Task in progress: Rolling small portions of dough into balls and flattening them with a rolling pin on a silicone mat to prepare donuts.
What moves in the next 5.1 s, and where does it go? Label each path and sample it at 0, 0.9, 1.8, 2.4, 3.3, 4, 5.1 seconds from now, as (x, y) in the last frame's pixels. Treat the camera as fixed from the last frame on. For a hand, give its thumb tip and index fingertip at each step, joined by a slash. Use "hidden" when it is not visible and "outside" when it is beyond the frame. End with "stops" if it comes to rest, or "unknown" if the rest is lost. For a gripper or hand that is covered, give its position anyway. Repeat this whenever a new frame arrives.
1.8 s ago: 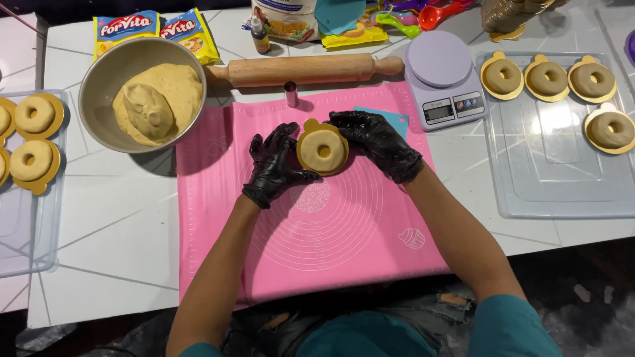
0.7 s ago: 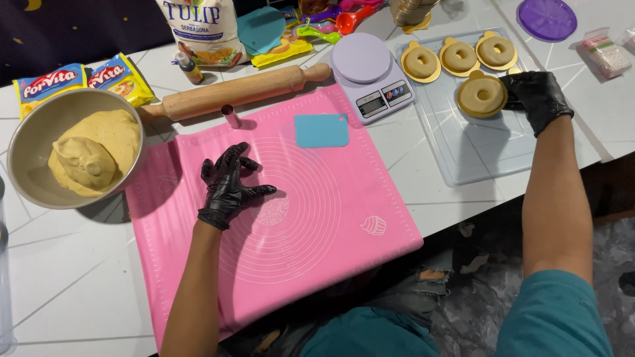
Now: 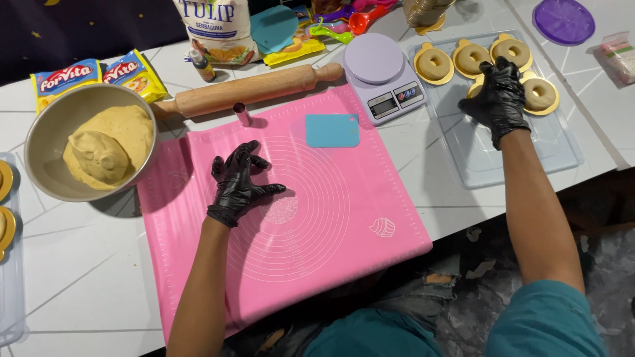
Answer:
dough donut on gold base: (477, 90) (491, 100) stops
large lump of dough: (97, 157) (97, 157) (98, 153) (91, 150) (224, 142) (281, 165) (290, 161)
left hand: (287, 197)/(265, 158) (214, 141)/(176, 131) (124, 141)/(54, 126) (124, 147)/(56, 130) (215, 125)/(211, 122) (292, 179)/(275, 147) (317, 181)/(289, 145)
right hand: (461, 107)/(482, 63) (281, 173)/(272, 151) (282, 185)/(272, 162) (284, 183)/(273, 163) (287, 168)/(279, 151) (312, 138)/(308, 106) (322, 146)/(326, 109)

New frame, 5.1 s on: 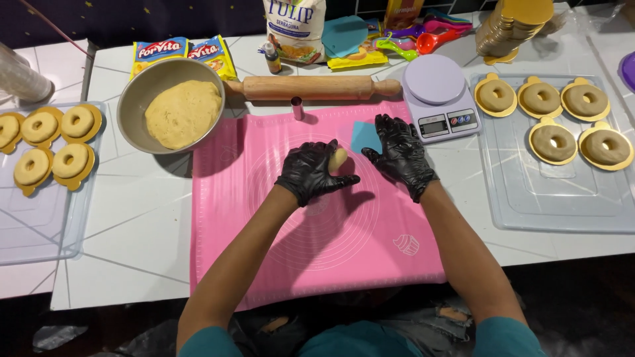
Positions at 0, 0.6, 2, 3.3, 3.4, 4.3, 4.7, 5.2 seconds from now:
large lump of dough: (332, 160) (331, 163) (322, 171) hidden hidden (319, 172) (319, 169) (318, 167)
blue dough scraper: (374, 138) (373, 139) (321, 136) (315, 145) (318, 145) (323, 156) (319, 149) (365, 128)
left hand: (354, 183)/(334, 144) (348, 185)/(334, 142) (336, 185)/(326, 150) (336, 185)/(323, 164) (333, 185)/(322, 165) (327, 171)/(318, 165) (330, 186)/(325, 172) (327, 179)/(321, 149)
right hand: (365, 153)/(377, 119) (370, 156)/(375, 121) (322, 136)/(344, 126) (332, 158)/(332, 132) (330, 160)/(334, 132) (336, 169)/(335, 143) (329, 157)/(327, 135) (365, 114)/(374, 111)

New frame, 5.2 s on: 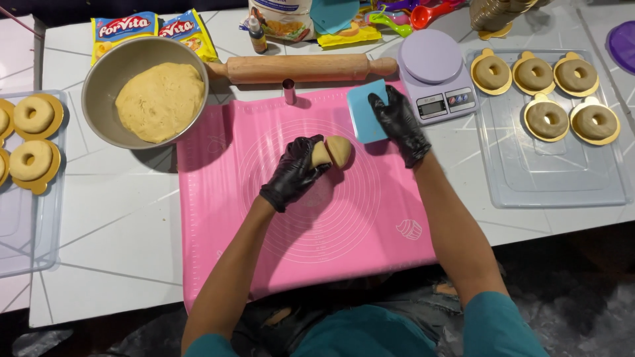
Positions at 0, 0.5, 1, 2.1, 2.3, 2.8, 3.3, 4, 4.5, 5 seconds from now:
large lump of dough: (319, 155) (164, 75) (154, 111) stops
small piece of dough: (339, 151) (339, 151) (337, 150) (320, 159) stops
wooden rolling pin: (298, 68) (298, 68) (298, 68) (298, 68) (299, 67) (318, 44) (320, 159) (317, 141) (317, 154) (328, 195)
left hand: (328, 167)/(319, 135) (183, 81)/(137, 45) (286, 124)/(269, 93) (272, 119)/(263, 105) (272, 119)/(266, 106) (262, 114)/(256, 97) (284, 137)/(265, 107) (265, 97)/(236, 69) (280, 131)/(251, 100) (300, 218)/(280, 184)
right hand: (366, 96)/(373, 93) (367, 111)/(373, 96) (333, 165)/(336, 133) (325, 71)/(323, 33) (324, 84)/(324, 40) (357, 70)/(364, 26) (347, 168)/(351, 133) (332, 114)/(347, 71) (346, 142)/(351, 103) (364, 211)/(366, 175)

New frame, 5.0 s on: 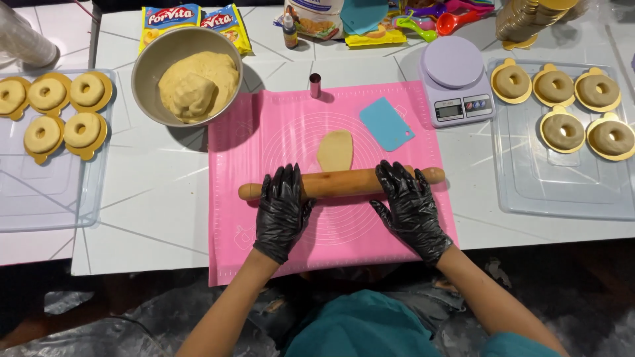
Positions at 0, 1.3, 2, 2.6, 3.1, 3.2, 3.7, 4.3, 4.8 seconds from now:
wooden rolling pin: (341, 183) (336, 122) (342, 146) (340, 144) (338, 130) (338, 136) (345, 168) (338, 134) (344, 166)
left hand: (314, 203)/(299, 169) (293, 78)/(289, 80) (303, 135)/(287, 102) (308, 133)/(282, 101) (297, 102)/(268, 72) (301, 116)/(279, 89) (312, 190)/(295, 157) (300, 108)/(276, 84) (314, 183)/(294, 150)
right hand: (373, 202)/(378, 168) (373, 71)/(382, 53) (378, 131)/(390, 98) (366, 129)/(389, 91) (369, 100)/(380, 66) (368, 117)/(380, 84) (381, 182)/(392, 147) (364, 106)/(371, 75) (369, 180)/(376, 147)

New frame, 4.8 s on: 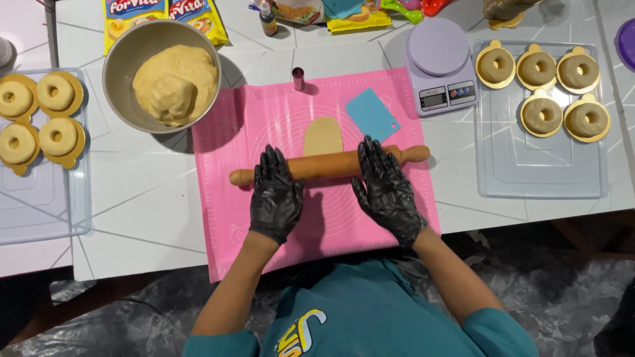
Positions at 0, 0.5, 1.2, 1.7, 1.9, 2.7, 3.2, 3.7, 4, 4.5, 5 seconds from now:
wooden rolling pin: (329, 166) (325, 127) (332, 158) (328, 129) (330, 148) (327, 126) (330, 160) (327, 122) (328, 146) (327, 137) (327, 110)
left hand: (302, 182)/(280, 151) (293, 94)/(263, 69) (306, 165)/(291, 136) (298, 103)/(270, 70) (307, 148)/(293, 118) (298, 91)/(269, 66) (298, 142)/(279, 116) (290, 89)/(259, 64) (304, 141)/(277, 114) (303, 124)/(272, 93) (289, 67)/(255, 37)
right hand: (354, 179)/(360, 149) (335, 92)/(347, 59) (338, 163)/(354, 130) (338, 99)/(352, 64) (344, 143)/(355, 110) (331, 91)/(352, 57) (354, 166)/(361, 137) (337, 84)/(359, 50) (339, 135)/(353, 100) (332, 115)/(349, 79) (337, 58)/(351, 26)

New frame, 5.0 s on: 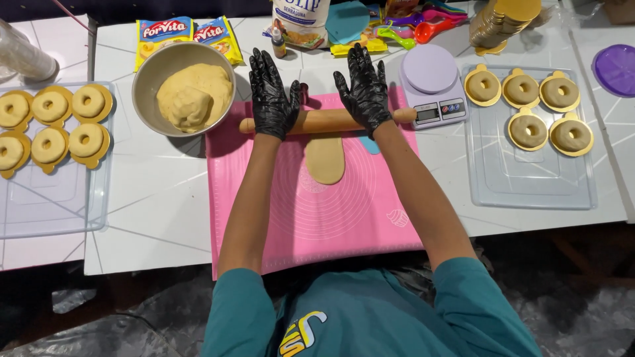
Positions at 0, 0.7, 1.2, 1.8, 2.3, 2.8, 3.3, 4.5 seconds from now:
wooden rolling pin: (328, 121) (328, 164) (327, 132) (329, 163) (329, 145) (327, 165) (328, 155) (327, 154)
left hand: (295, 82)/(266, 55) (308, 191)/(290, 158) (299, 104)/(269, 81) (302, 177)/(291, 154) (297, 137)/(289, 130) (292, 162)/(284, 150) (291, 150)/(281, 142) (287, 135)/(280, 140)
right hand: (338, 75)/(350, 48) (346, 173)/(355, 142) (337, 105)/(354, 77) (345, 178)/(353, 145) (341, 132)/(350, 107) (343, 171)/(346, 141) (342, 149)/(339, 126) (347, 140)/(356, 140)

